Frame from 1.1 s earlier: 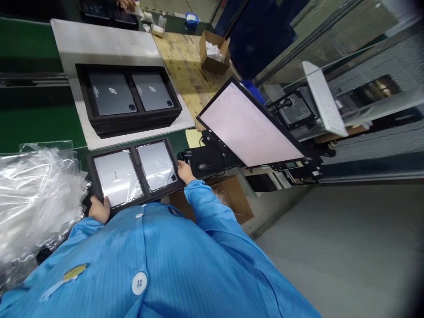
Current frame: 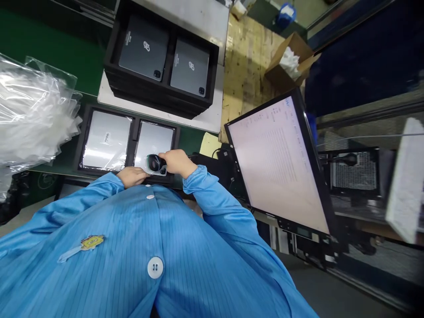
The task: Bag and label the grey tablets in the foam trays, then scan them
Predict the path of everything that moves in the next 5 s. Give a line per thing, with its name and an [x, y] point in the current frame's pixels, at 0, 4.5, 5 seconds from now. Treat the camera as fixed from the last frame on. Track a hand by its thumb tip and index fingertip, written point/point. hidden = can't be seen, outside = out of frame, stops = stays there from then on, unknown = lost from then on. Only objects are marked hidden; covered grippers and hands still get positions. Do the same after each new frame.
black handheld barcode scanner: [156, 164] [194, 154] [194, 154]
black computer mouse: hidden [205, 167] [214, 171]
right hand: [168, 164]/[160, 159] [203, 163]/[217, 168] [209, 162]/[218, 164]

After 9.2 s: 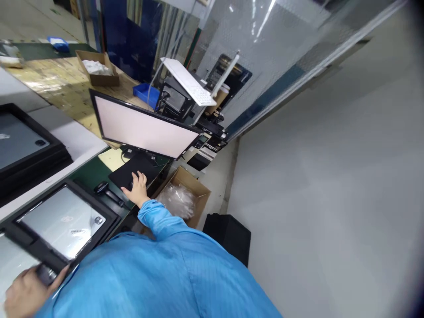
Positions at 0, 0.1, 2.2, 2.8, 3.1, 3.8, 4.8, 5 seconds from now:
black computer mouse: [135, 182] hidden [144, 187] stops
small white barcode label: hidden hidden [4, 287] [27, 276] [47, 263] hidden hidden hidden
right hand: [123, 188]/[133, 173] [117, 193]/[123, 180] [19, 282]/[15, 286] [40, 270]/[42, 272] [56, 256]/[63, 256] [43, 267]/[39, 268] [93, 232]/[95, 229] [83, 242]/[88, 238]

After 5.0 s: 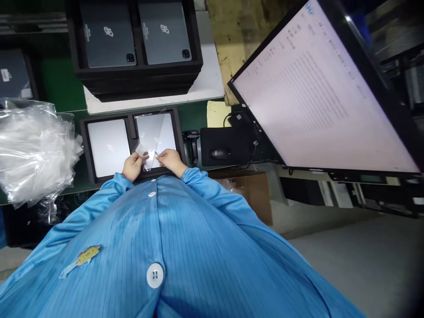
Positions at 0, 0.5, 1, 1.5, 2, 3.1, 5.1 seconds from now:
small white barcode label: [156, 155] [161, 150] [162, 145] [169, 142] [186, 144] hidden hidden
right hand: [154, 159]/[158, 159] [158, 152]/[163, 153] [157, 145]/[161, 147] [166, 142]/[168, 145] [185, 144]/[186, 145] [180, 160]/[181, 160] [172, 177]/[171, 180]

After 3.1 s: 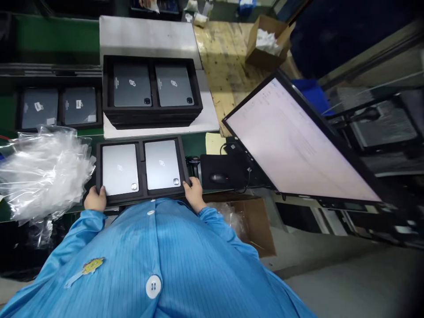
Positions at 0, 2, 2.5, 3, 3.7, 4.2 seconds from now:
black foam tray with two tablets: hidden hidden hidden [118, 132] [144, 171] [144, 171]
black handheld barcode scanner: [194, 166] [194, 166] [194, 166] [194, 166] [195, 165] [175, 148]
clear plastic bag: hidden hidden hidden [77, 124] [123, 172] [123, 172]
small white barcode label: hidden hidden hidden [77, 120] [122, 169] [122, 169]
right hand: [185, 182]/[185, 182] [178, 198]/[176, 201] [169, 175]/[170, 178] [186, 154]/[184, 147] [191, 172]/[196, 165] [171, 157]/[173, 154]

